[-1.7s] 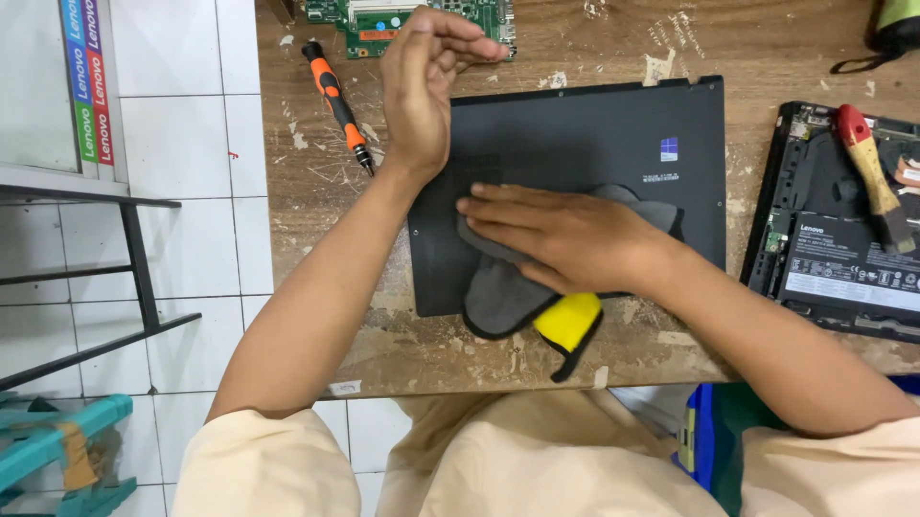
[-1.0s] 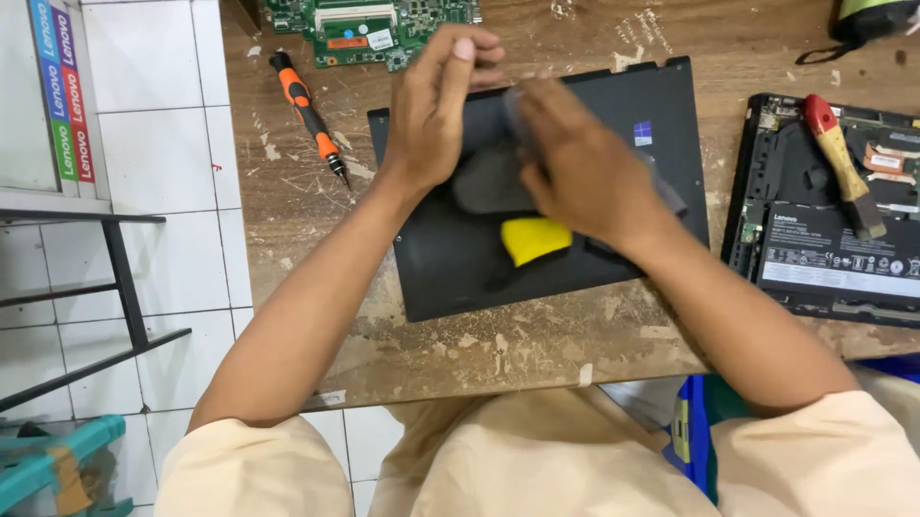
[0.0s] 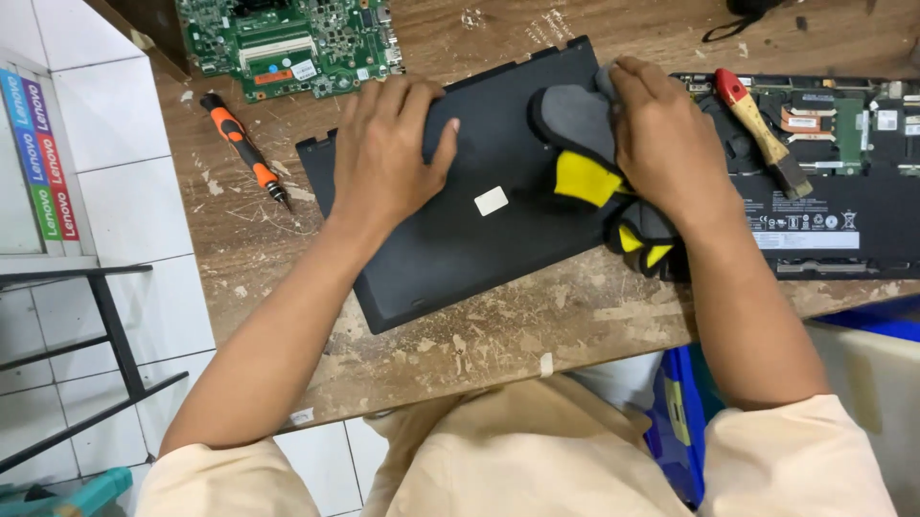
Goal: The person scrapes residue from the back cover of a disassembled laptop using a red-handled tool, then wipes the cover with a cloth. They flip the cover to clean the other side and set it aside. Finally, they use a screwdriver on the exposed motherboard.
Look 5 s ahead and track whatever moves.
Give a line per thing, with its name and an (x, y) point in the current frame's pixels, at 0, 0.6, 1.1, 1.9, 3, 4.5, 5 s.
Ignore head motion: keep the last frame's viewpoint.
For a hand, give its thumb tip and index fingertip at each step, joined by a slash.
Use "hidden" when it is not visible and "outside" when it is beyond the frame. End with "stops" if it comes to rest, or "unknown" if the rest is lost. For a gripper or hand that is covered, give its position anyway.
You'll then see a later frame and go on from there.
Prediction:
black laptop back cover: (474, 184) (480, 197) (434, 192) (500, 191) (526, 242) (891, 172) outside
grey and yellow cloth: (604, 165) (603, 124) (619, 113) stops
left hand: (448, 120)/(431, 94) (459, 117)/(411, 117) (383, 99)/(349, 160) (395, 92)/(344, 150) (425, 136)/(378, 175) (346, 94)/(333, 110) (242, 64)/(214, 88)
right hand: (624, 112)/(614, 64) (639, 65)/(607, 37) (654, 51)/(627, 26) (679, 35)/(647, 59) (616, 131)/(605, 93) outside/(915, 260) outside

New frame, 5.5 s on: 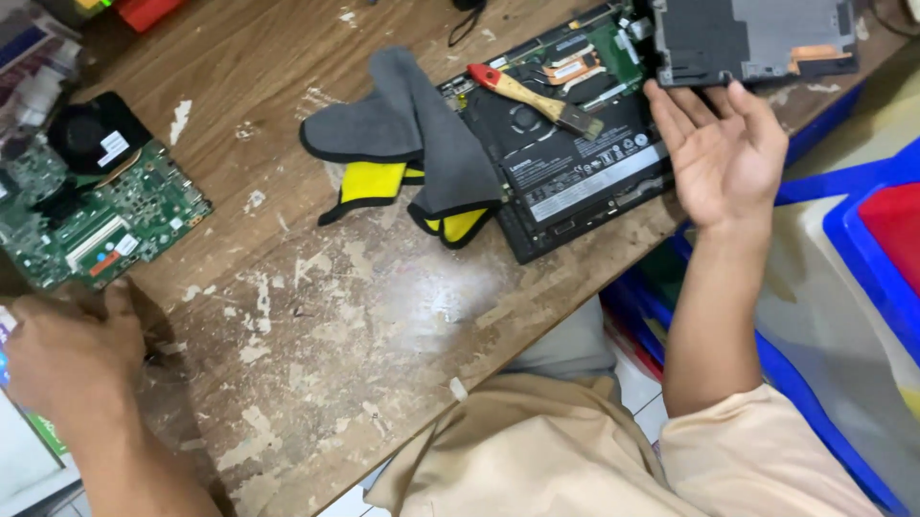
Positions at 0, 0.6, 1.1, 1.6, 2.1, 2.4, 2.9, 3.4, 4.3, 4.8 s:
grey and yellow cloth: (407, 148) (407, 148) (407, 148) (404, 106) (405, 110) (406, 110) (398, 111) (398, 111) (403, 109) (405, 90)
orange and black screwdriver: hidden (171, 322) (270, 260) (314, 149) (316, 163) (316, 155) (310, 151) (305, 163) (269, 137) (263, 131)
green motherboard with fan: (93, 194) (93, 194) (93, 194) (93, 194) (104, 200) (108, 197) (256, 266) (315, 313) (330, 320) (323, 324)
opened laptop with battery: (563, 132) (563, 132) (563, 132) (563, 132) (563, 132) (563, 132) (563, 132) (563, 132) (563, 132) (540, 113)
red-handled wooden brush: (535, 101) (535, 101) (535, 101) (535, 101) (535, 101) (535, 101) (535, 101) (535, 101) (535, 101) (507, 70)
left hand: (118, 285)/(49, 320) (147, 309)/(119, 294) (186, 241)/(143, 221) (191, 234)/(185, 233) (192, 163)/(166, 176) (205, 175)/(185, 202) (312, 343)/(300, 349) (335, 410)/(317, 419) (326, 251)/(300, 231) (325, 256)/(303, 233)
right hand: (730, 94)/(699, 84) (366, 321)/(337, 277) (287, 266)/(262, 255) (316, 167)/(326, 143) (312, 178)/(324, 153) (309, 166)/(323, 147) (307, 161)/(315, 151) (308, 172)/(326, 173) (275, 123)/(272, 105) (264, 99)/(247, 92)

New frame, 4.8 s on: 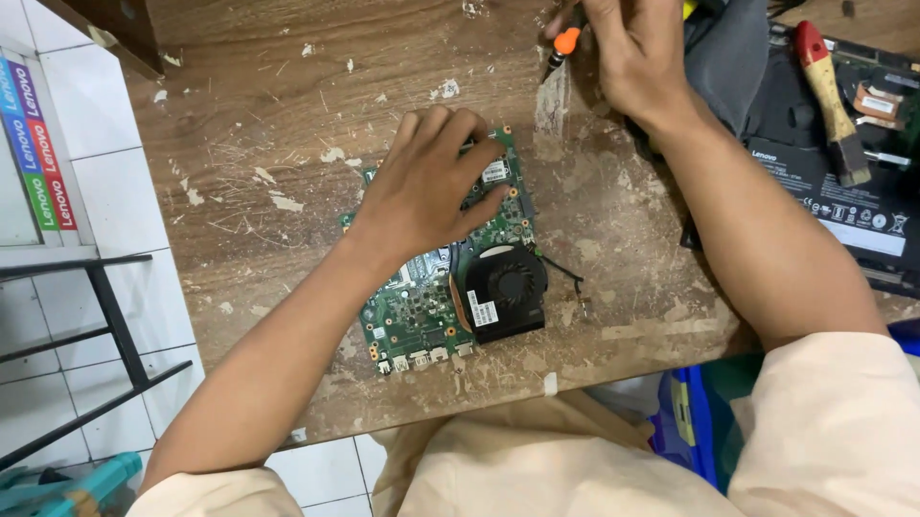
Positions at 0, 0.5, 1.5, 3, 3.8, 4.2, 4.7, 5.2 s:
grey and yellow cloth: (723, 65) (740, 52) (709, 26) stops
orange and black screwdriver: (572, 32) (581, 49) (579, 102) (548, 135) (540, 130) (544, 120) (546, 120) (542, 128)
opened laptop with battery: (834, 165) (828, 152) (808, 151) stops
red-handled wooden brush: (831, 101) (862, 76) hidden (854, 65) stops
right hand: outside (613, 32)/(593, 15) (544, 130)/(560, 92) (505, 169)/(517, 142) (525, 164)/(558, 99) (540, 147)/(569, 83) (532, 146)/(568, 86) (523, 164)/(555, 103)

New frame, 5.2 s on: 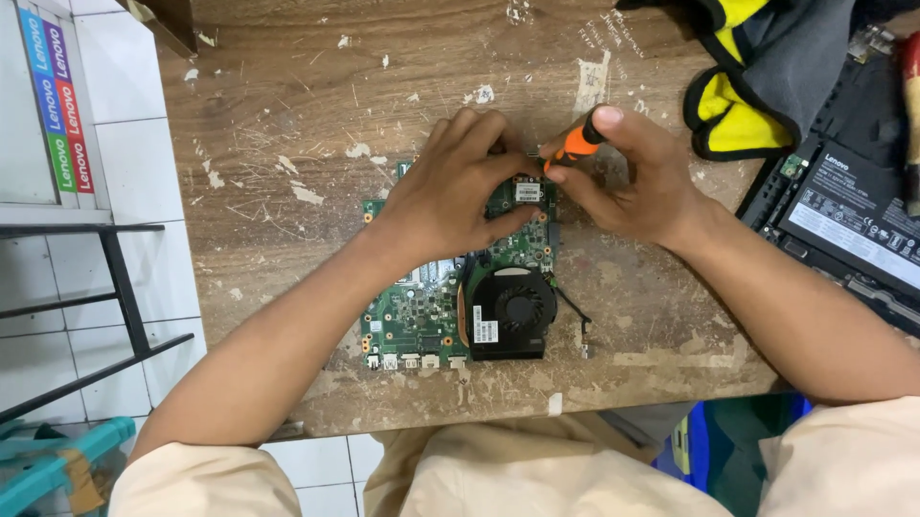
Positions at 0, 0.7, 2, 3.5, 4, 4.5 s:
orange and black screwdriver: (576, 144) (573, 151) (584, 124) stops
left hand: (535, 219)/(531, 177) (535, 218)/(532, 176) (551, 174)/(538, 114) (576, 22)/outside unknown
right hand: (550, 177)/(596, 121) (544, 181)/(592, 104) (576, 147)/(554, 123) (561, 155)/(560, 140) (562, 157)/(556, 135) (561, 152)/(555, 132)

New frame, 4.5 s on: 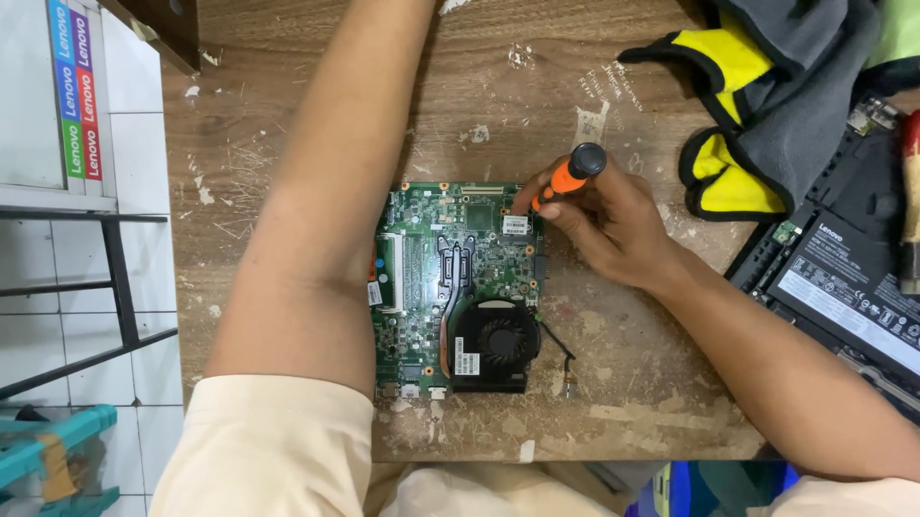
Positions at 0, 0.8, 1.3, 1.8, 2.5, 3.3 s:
left hand: (423, 35)/(434, 15) (418, 87)/(429, 61) unknown

